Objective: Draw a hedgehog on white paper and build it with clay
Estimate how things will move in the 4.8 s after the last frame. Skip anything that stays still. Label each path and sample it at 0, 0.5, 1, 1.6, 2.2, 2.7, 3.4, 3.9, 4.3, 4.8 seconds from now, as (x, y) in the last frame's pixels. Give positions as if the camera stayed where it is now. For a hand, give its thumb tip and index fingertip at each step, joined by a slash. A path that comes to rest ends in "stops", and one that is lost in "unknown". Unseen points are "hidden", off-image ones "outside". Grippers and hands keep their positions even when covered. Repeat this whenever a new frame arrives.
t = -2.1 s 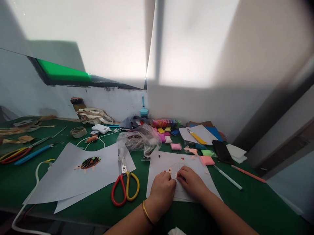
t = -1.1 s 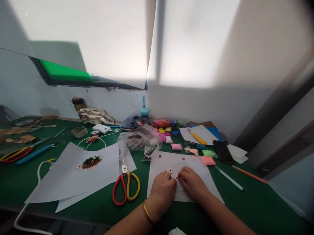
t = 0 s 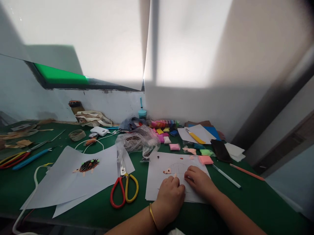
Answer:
left hand: (183, 192)/(182, 192) (184, 191)/(184, 187) (184, 192)/(186, 183) (185, 192)/(185, 182) (185, 191)/(186, 182) (186, 190)/(187, 179) (183, 199)/(183, 196) (175, 192)/(177, 187) (175, 190)/(177, 176) (161, 162)/(163, 163)
right hand: (187, 177)/(185, 180) (188, 176)/(187, 179) (188, 177)/(186, 179) (188, 175)/(187, 177) (190, 180)/(183, 178) (191, 177)/(185, 175) (190, 180)/(184, 178) (193, 176)/(187, 173) (194, 177)/(193, 180) (194, 174)/(193, 178)

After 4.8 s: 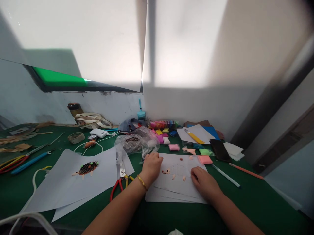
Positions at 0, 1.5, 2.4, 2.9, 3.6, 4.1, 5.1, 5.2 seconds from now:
tiny brown clay foot: hidden hidden hidden (181, 179) (189, 179) (187, 179) stops
left hand: (160, 163)/(162, 164) (158, 154)/(158, 154) (177, 175)/(177, 165) (179, 176)/(179, 166) (180, 181)/(183, 175) (191, 207)/(189, 198) stops
right hand: (193, 174)/(192, 178) (193, 173)/(190, 173) (185, 179)/(181, 179) (184, 180)/(181, 181) (190, 179)/(189, 182) (189, 178)/(189, 181) (189, 182)/(188, 182) (190, 182)/(187, 182)

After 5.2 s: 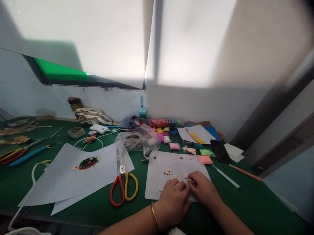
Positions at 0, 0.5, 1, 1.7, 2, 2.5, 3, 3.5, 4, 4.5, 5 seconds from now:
dark brown clay lump: (155, 157) (155, 157) (155, 157) (155, 157) (155, 157) (166, 165) (181, 175) (179, 178) (177, 176) (177, 174) (173, 155)
left hand: (191, 205)/(190, 195) (191, 205)/(190, 195) (191, 205)/(190, 194) (191, 205)/(191, 195) (190, 207)/(190, 197) (154, 156)/(156, 158) (182, 178)/(181, 175) (181, 180)/(179, 179) (176, 175)/(175, 180) (176, 174)/(176, 178) (168, 163)/(168, 167)
right hand: (190, 180)/(187, 180) (192, 181)/(186, 179) (191, 182)/(185, 181) (191, 180)/(185, 178) (192, 180)/(186, 177) (195, 175)/(191, 172) (183, 179)/(180, 173) (182, 180)/(180, 181) (181, 178)/(177, 178) (180, 178)/(179, 178) (175, 156)/(173, 157)

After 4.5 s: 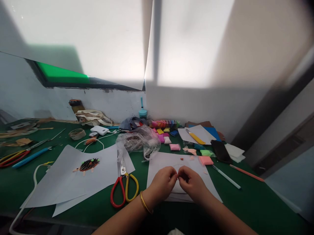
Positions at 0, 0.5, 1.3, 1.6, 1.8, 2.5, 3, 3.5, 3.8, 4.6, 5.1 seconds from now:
dark brown clay lump: (178, 175) (173, 156) stops
tiny brown clay foot: hidden hidden (176, 170) (178, 171) (180, 174) (178, 176) (176, 173) hidden hidden hidden (178, 179)
left hand: (176, 175)/(176, 179) (169, 164)/(169, 168) (177, 167)/(178, 174) (173, 165)/(178, 174) (173, 170)/(176, 175) (179, 176)/(178, 181) (175, 170)/(177, 178) (173, 172)/(173, 176) (173, 176)/(172, 179) (175, 184)/(171, 180) (176, 181)/(171, 179)
right hand: (180, 178)/(179, 179) (175, 157)/(173, 158) (175, 170)/(176, 173) (179, 171)/(180, 175) (181, 173)/(180, 176) (179, 177)/(174, 179) (182, 177)/(174, 174) (191, 170)/(185, 168) (193, 175)/(190, 172) (188, 177)/(183, 174) (184, 181)/(178, 180)

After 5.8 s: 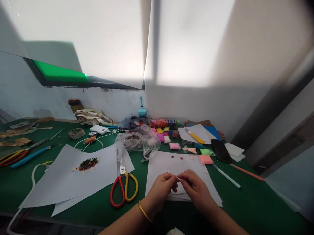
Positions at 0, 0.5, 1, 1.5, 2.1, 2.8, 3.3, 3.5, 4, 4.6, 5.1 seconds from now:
left hand: (178, 177)/(179, 182) (179, 176)/(179, 187) (171, 185)/(171, 183) (170, 189)/(170, 187) stops

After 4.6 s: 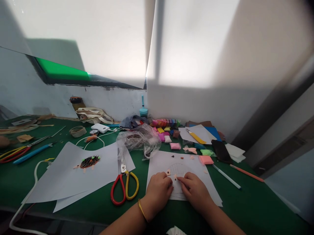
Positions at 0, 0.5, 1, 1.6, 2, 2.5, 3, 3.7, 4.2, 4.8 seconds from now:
left hand: (171, 187)/(171, 186) (171, 187)/(171, 186) (170, 186)/(171, 186) (173, 180)/(177, 176) (173, 180)/(176, 176) (171, 179)/(175, 170) (159, 169)/(164, 159) stops
right hand: (182, 181)/(176, 178) (181, 183)/(174, 179) (186, 177)/(179, 170) (193, 174)/(187, 170) (192, 175)/(185, 174) (194, 175)/(189, 169) (199, 168)/(194, 160) (214, 161)/(209, 157) (197, 157)/(195, 157) (205, 167)/(202, 167)

